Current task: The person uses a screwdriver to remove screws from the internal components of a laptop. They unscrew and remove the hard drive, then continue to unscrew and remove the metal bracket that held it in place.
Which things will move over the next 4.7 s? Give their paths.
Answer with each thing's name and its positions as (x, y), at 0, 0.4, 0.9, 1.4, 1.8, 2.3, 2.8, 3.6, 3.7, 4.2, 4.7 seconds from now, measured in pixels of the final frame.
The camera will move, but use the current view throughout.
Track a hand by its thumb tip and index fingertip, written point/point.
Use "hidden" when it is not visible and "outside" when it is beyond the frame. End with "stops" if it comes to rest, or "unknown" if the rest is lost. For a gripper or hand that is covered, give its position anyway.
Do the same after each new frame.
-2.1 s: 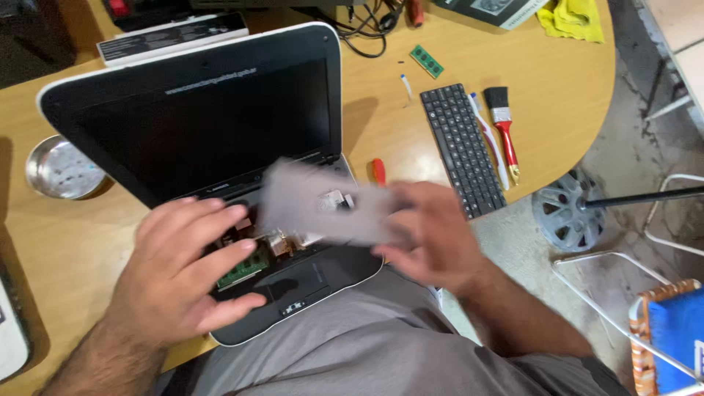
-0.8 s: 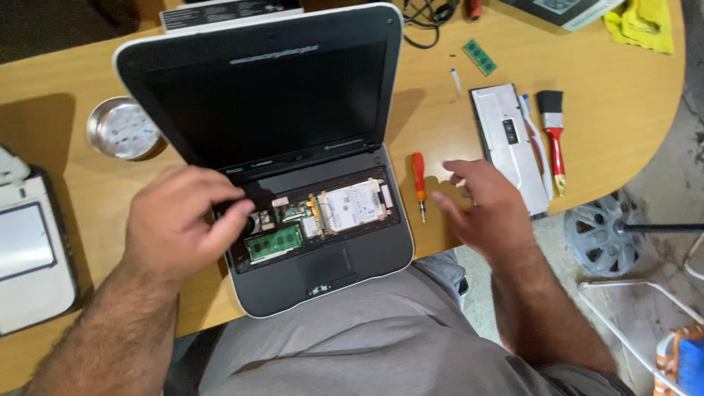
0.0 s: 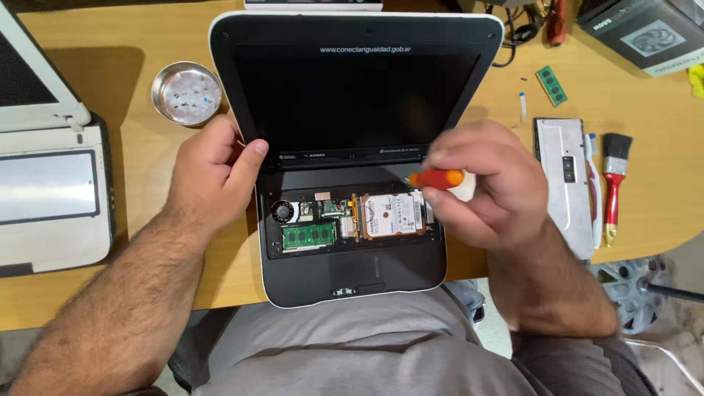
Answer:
open black netbook laptop: (350, 163) (346, 153) (348, 124) stops
red and orange screwdriver: (433, 178) (385, 175) (388, 169) (376, 184) (374, 184) (361, 189) stops
left hand: (259, 145)/(255, 143) (268, 136)/(259, 130) (265, 119)/(248, 95) (322, 193)/(325, 189) (333, 197)/(324, 195) (336, 194)/(325, 192) (336, 198)/(332, 190) (342, 199)/(329, 184) (342, 200)/(333, 185) (346, 200)/(337, 187) (349, 195)/(337, 185)
right hand: (423, 187)/(434, 158) (387, 184)/(384, 162) (388, 175)/(384, 153) (371, 193)/(367, 171) (372, 191)/(370, 173) (372, 208)/(372, 193) (389, 186)/(361, 194) (386, 179)/(360, 174) (391, 178)/(360, 180) (367, 203)/(364, 195) (379, 183)/(360, 180)

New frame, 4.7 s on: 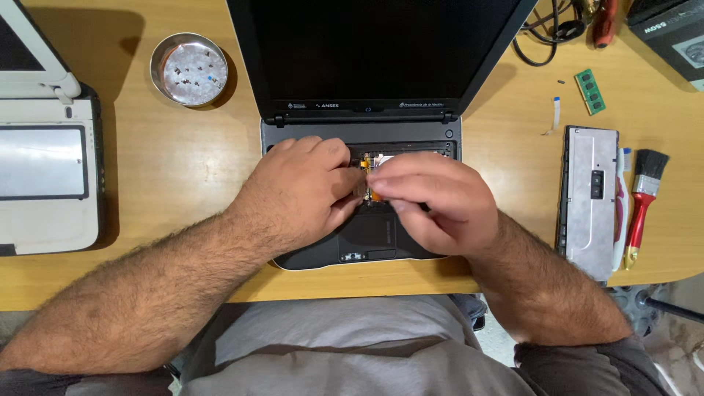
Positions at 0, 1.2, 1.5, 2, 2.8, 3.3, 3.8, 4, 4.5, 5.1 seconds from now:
red and orange screwdriver: (377, 196) (401, 179) hidden hidden hidden hidden hidden hidden hidden hidden
small white-labelled wireless card: (362, 191) (362, 191) (362, 191) (362, 191) (362, 191) (364, 191) (366, 189) (366, 189) (366, 190) (436, 181)
left hand: (360, 197)/(348, 185) (363, 201)/(352, 186) (355, 190)/(344, 186) (353, 192)/(340, 190) (354, 200)/(342, 185) (355, 199)/(342, 187) (355, 199)/(348, 182) (356, 200)/(349, 181) (356, 201)/(350, 179) (351, 200)/(359, 159)
right hand: (397, 191)/(377, 188) (418, 175)/(417, 176) (388, 190)/(380, 179) (378, 184)/(389, 187) (389, 187)/(375, 176) (371, 205)/(370, 178) (370, 198)/(368, 174) (372, 197)/(370, 175) (374, 200)/(372, 176) (439, 199)/(446, 177)

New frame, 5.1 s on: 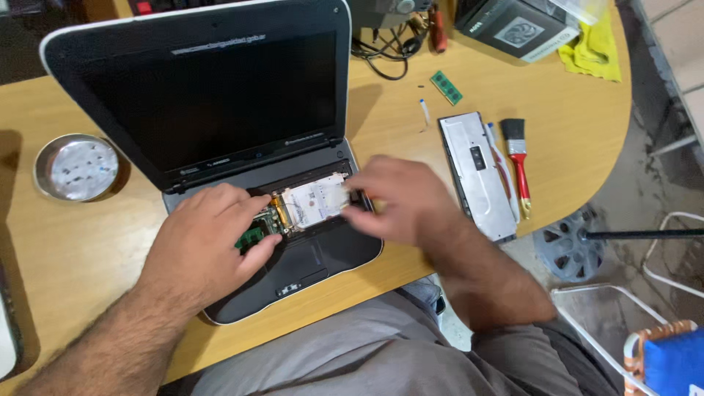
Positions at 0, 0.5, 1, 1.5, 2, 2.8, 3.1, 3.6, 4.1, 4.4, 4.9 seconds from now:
red and orange screwdriver: hidden (514, 147) (496, 140) (498, 126) (498, 127) (371, 198) (311, 176) (298, 202) (323, 187) (311, 200) (304, 202)
small white-labelled wireless card: (339, 197) (486, 134) (470, 131) (474, 121) (471, 120) (465, 121) stops
left hand: (271, 237)/(267, 198) (274, 242)/(268, 203) (275, 243)/(267, 204) (275, 244)/(268, 205) (275, 245)/(268, 203) (237, 220)/(242, 194) (254, 227)/(260, 214) (251, 231)/(243, 209) (239, 217)/(246, 216) (248, 219)/(241, 221) (253, 212)/(243, 212)
right hand: (345, 211)/(345, 190) (487, 145)/(494, 142) (473, 140)/(483, 151) (473, 126)/(484, 137) (471, 127)/(482, 136) (368, 211)/(349, 168) (303, 183)/(297, 161) (295, 210)/(284, 195) (308, 189)/(300, 185) (296, 210)/(301, 194) (293, 203)/(300, 202)

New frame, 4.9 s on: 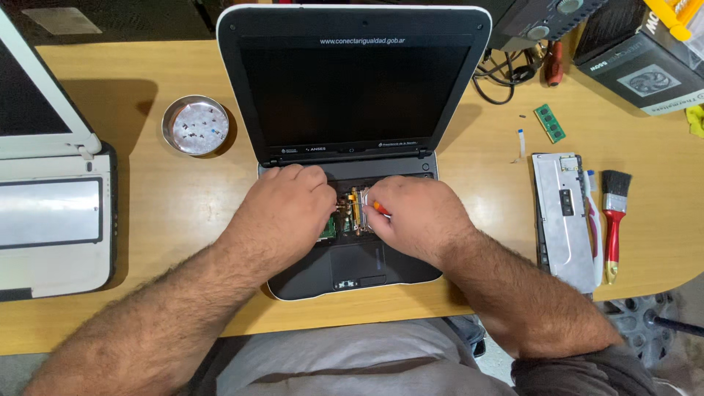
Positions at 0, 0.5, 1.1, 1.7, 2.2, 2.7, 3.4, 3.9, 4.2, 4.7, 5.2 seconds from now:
red and orange screwdriver: (380, 207) (379, 207) (375, 207) (371, 204) (367, 203) (363, 240) (431, 196) (409, 182) (381, 186) (374, 188) (365, 181)
left hand: (332, 205)/(321, 202) (333, 205)/(321, 203) (330, 205)/(323, 205) (323, 207)/(319, 208) (323, 204)/(319, 203) (341, 222)/(337, 215) (335, 249)/(324, 244) (349, 230)/(349, 222) (349, 236)/(337, 227) (342, 231)/(329, 222) (340, 226)/(326, 213)
right hand: (370, 206)/(375, 206) (370, 206)/(375, 203) (367, 205)/(373, 201) (365, 208)/(363, 201) (357, 202)/(356, 198) (349, 242)/(341, 237) (425, 208)/(407, 187) (405, 186)/(410, 166) (380, 192)/(380, 175) (367, 194)/(367, 178) (366, 186)/(384, 167)

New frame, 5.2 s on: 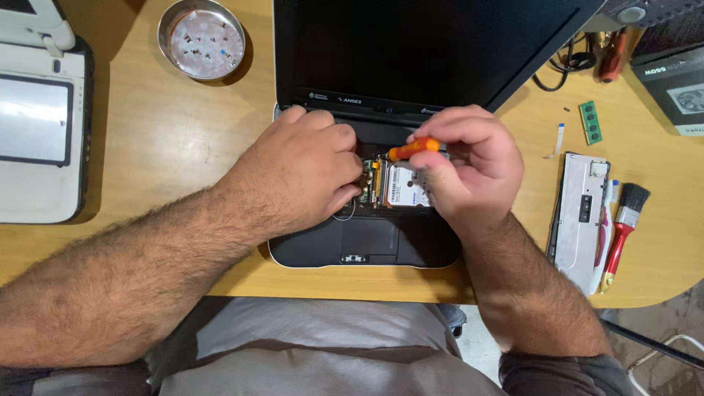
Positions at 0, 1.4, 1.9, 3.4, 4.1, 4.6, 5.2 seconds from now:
left hand: (358, 193)/(345, 176) (356, 189)/(343, 173) (353, 171)/(375, 138) (346, 167)/(354, 159) (348, 173)/(345, 164) stops
right hand: (410, 155)/(437, 136) (432, 146)/(418, 132) (441, 144)/(415, 133) (440, 153)/(418, 139) (418, 155)/(427, 139) (431, 161)/(418, 142) (425, 156)/(434, 139)

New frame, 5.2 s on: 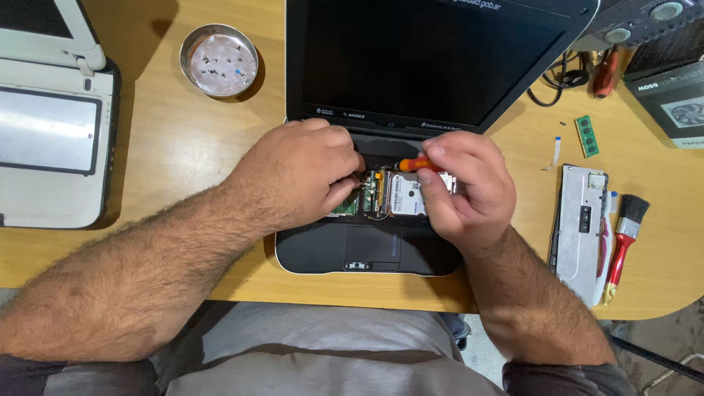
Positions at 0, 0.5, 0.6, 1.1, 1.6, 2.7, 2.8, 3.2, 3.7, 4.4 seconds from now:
red and orange screwdriver: (414, 164) (404, 168) (401, 169) (398, 171) (402, 166) (404, 166) (403, 168) (400, 168) (399, 168) (405, 167)
right hand: (424, 166)/(433, 151) (417, 171)/(409, 158) (418, 185)/(407, 163) (392, 196)/(406, 171) (406, 166)/(408, 156) (426, 173)/(414, 164) (425, 173)/(413, 164) (421, 171)/(408, 167) (400, 173)/(409, 157) (422, 170)/(416, 158)

